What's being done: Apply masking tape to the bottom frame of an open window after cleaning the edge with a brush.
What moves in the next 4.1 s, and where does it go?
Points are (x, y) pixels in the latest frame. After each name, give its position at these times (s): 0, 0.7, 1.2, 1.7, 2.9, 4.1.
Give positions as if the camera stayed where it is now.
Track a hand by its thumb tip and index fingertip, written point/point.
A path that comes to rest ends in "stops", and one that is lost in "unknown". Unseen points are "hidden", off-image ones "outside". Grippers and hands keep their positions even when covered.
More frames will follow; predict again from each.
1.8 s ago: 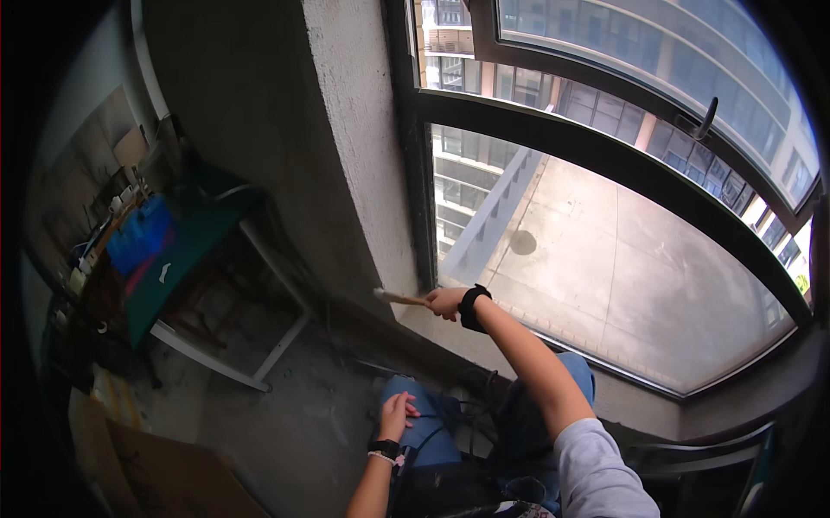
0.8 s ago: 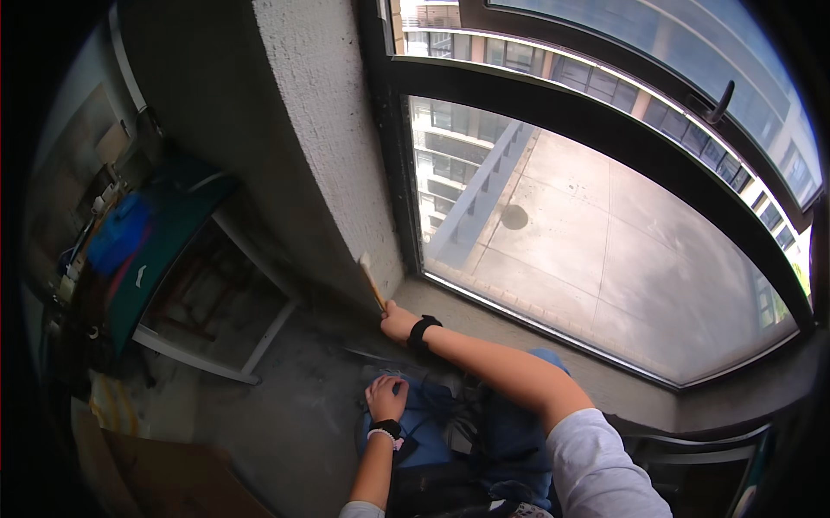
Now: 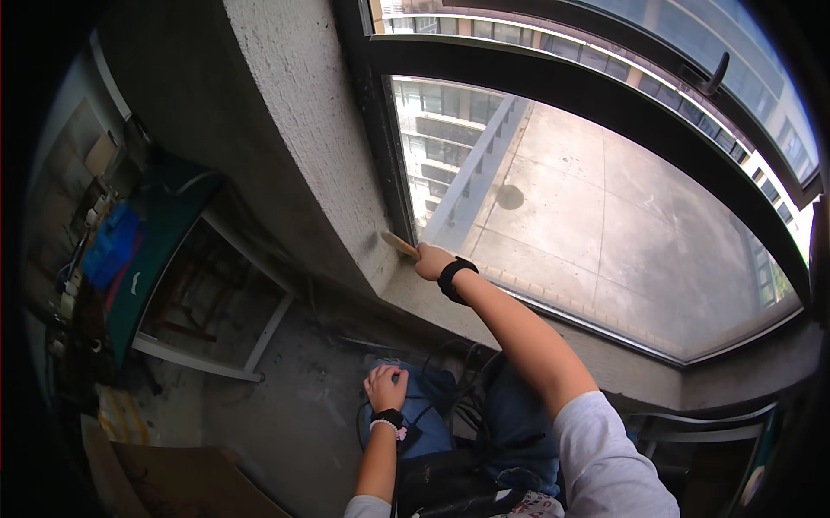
flat wooden brush with white bristles: (402, 246) (387, 269) (330, 327) (372, 270) (337, 235) (386, 189)
right hand: (418, 262)/(417, 255) (402, 287)/(397, 278) (358, 338)/(349, 330) (376, 275)/(377, 286) (357, 272)/(355, 269) (400, 220)/(407, 218)

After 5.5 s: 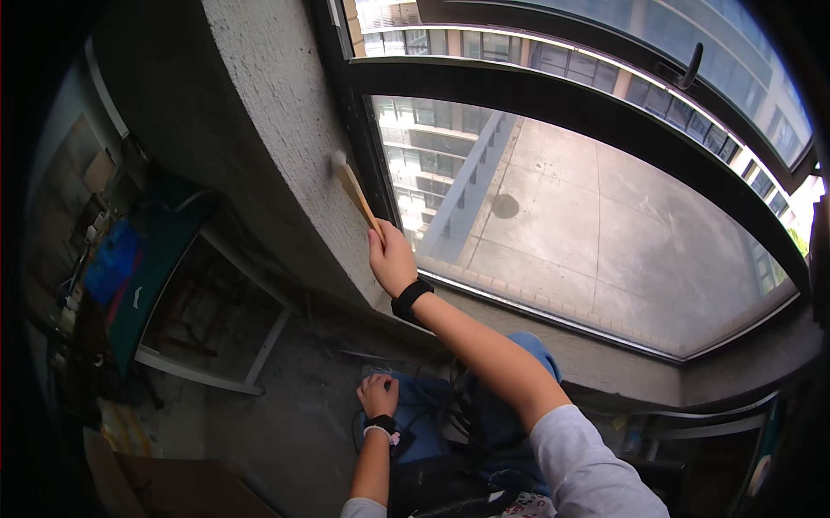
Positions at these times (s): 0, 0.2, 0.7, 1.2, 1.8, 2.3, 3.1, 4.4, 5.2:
flat wooden brush with white bristles: (358, 197) (375, 183) (344, 216) (333, 231) (293, 241) (375, 176) (326, 206) (341, 174) (371, 149)
right hand: (370, 230)/(372, 223) (378, 223)/(385, 205) (352, 252)/(356, 224) (344, 270)/(344, 239) (334, 285)/(327, 255) (391, 214)/(393, 195) (354, 244)/(351, 221) (362, 216)/(363, 190) (389, 204)/(394, 172)

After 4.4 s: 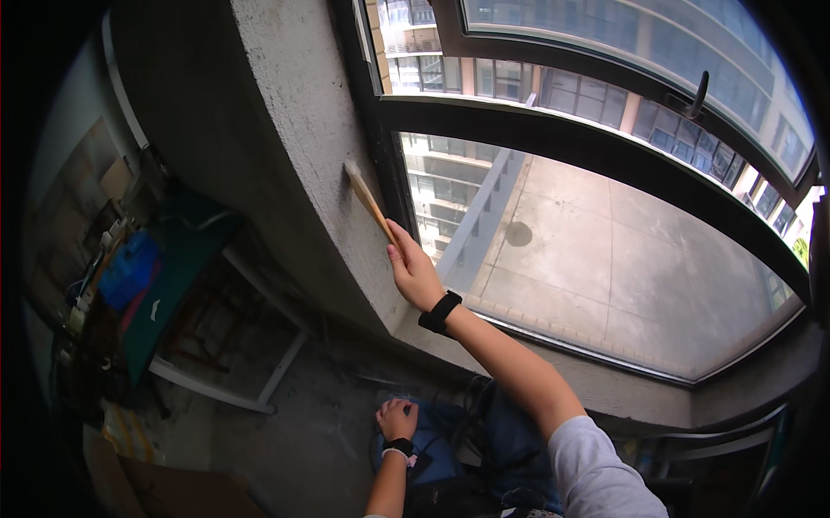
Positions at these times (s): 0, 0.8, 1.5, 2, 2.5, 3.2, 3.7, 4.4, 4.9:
flat wooden brush with white bristles: (371, 206) (401, 183) (396, 193) (402, 216) (410, 202) (367, 239) (355, 246) (364, 237) (390, 291)
right hand: (390, 248)/(391, 222) (418, 237)/(423, 207) (418, 237)/(413, 208) (418, 250)/(416, 226) (423, 248)/(427, 221) (399, 271)/(397, 254) (391, 275)/(380, 248) (394, 266)/(406, 264) (414, 286)/(423, 283)

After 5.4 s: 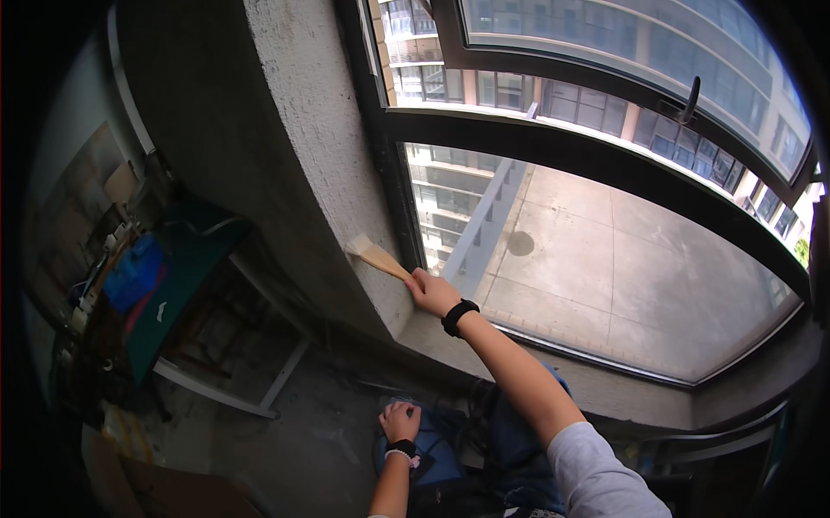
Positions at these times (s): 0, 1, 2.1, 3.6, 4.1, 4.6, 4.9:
flat wooden brush with white bristles: (383, 262) (335, 2) (312, 44) (315, 60) outside (334, 61) (363, 155)
left hand: (416, 408)/(413, 411) (421, 401)/(417, 405) (432, 400)/(425, 406) stops
right hand: (406, 279)/(413, 279) (363, 28)/(375, 46) (347, 57)/(372, 60) (370, 85)/(384, 85) outside/(362, 1) (365, 79)/(383, 80) (395, 171)/(410, 169)

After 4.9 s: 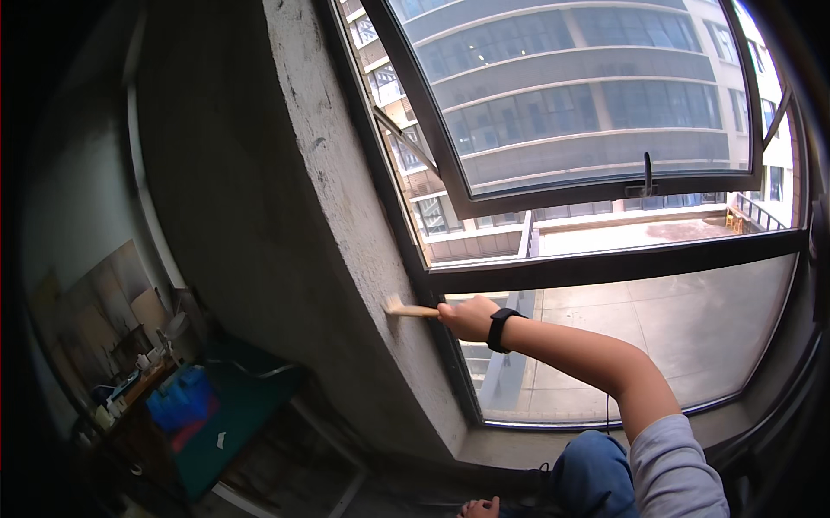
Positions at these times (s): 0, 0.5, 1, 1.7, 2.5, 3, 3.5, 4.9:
flat wooden brush with white bristles: (414, 311) (413, 250) (372, 166) (399, 254) (465, 408) (503, 409) (549, 368) (580, 384)
left hand: (497, 497)/(491, 504) (495, 497)/(490, 503) (496, 498)/(491, 504) (496, 498)/(491, 504) (490, 502)/(484, 506) (480, 508)/(476, 510) (494, 507)/(491, 509) (443, 333)/(444, 334)
right hand: (441, 320)/(452, 316) (442, 254)/(453, 254) (391, 185)/(383, 167) (418, 288)/(411, 261) (479, 411)/(477, 410) (523, 413)/(525, 413) (584, 384)/(579, 378) (612, 388)/(610, 386)

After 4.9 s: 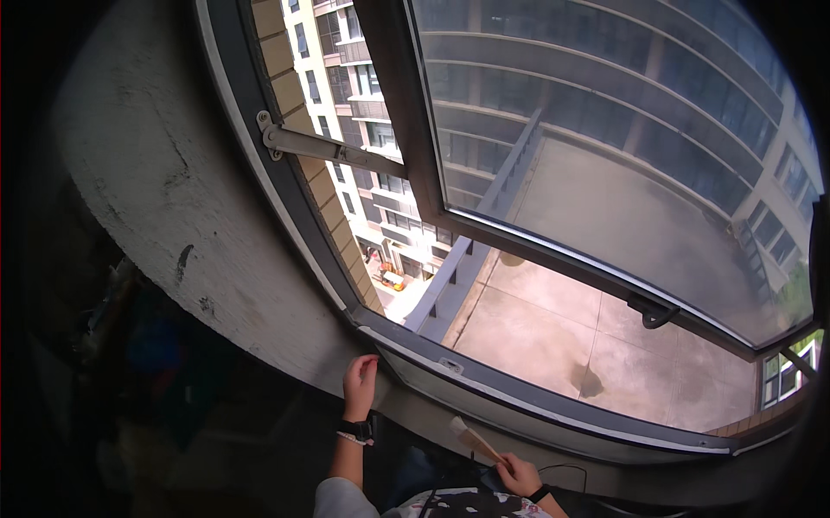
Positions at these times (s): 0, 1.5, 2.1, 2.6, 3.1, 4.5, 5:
flat wooden brush with white bristles: (479, 444) outside hidden (717, 512) outside outside outside
strip of white masking tape: (525, 407) (525, 407) (525, 407) (525, 407) (582, 438) (545, 414) (546, 410)
left hand: (373, 362)/(375, 358) (355, 313)/(355, 311) (385, 337)/(382, 336) (391, 367)/(383, 362) (448, 404)/(443, 403) (614, 496)/(612, 490) outside/(531, 517)
right hand: (498, 466)/(501, 458) (568, 512)/(570, 509) outside outside outside outside (610, 465)/(602, 465)

